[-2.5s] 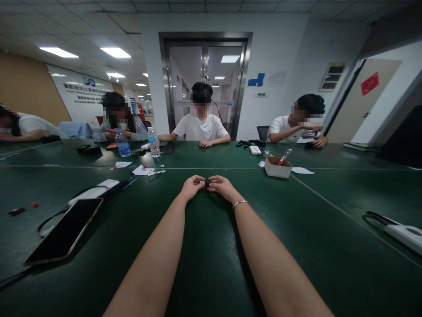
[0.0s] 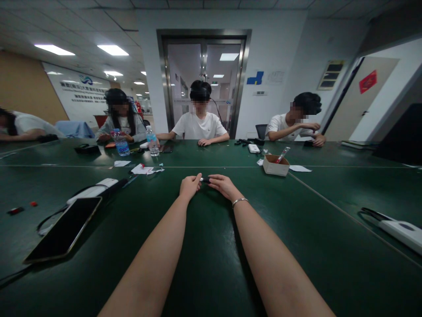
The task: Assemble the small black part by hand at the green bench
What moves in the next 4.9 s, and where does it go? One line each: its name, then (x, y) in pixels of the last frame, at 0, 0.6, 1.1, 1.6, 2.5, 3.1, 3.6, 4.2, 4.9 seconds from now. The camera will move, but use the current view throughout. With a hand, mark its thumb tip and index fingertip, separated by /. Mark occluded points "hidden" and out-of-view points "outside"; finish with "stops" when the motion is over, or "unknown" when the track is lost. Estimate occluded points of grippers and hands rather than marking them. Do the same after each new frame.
left hand: (208, 175)/(208, 186) (208, 175)/(207, 186) (210, 179)/(209, 181) (211, 180)/(210, 179) (211, 181)/(210, 181) (208, 178)/(209, 177) stops

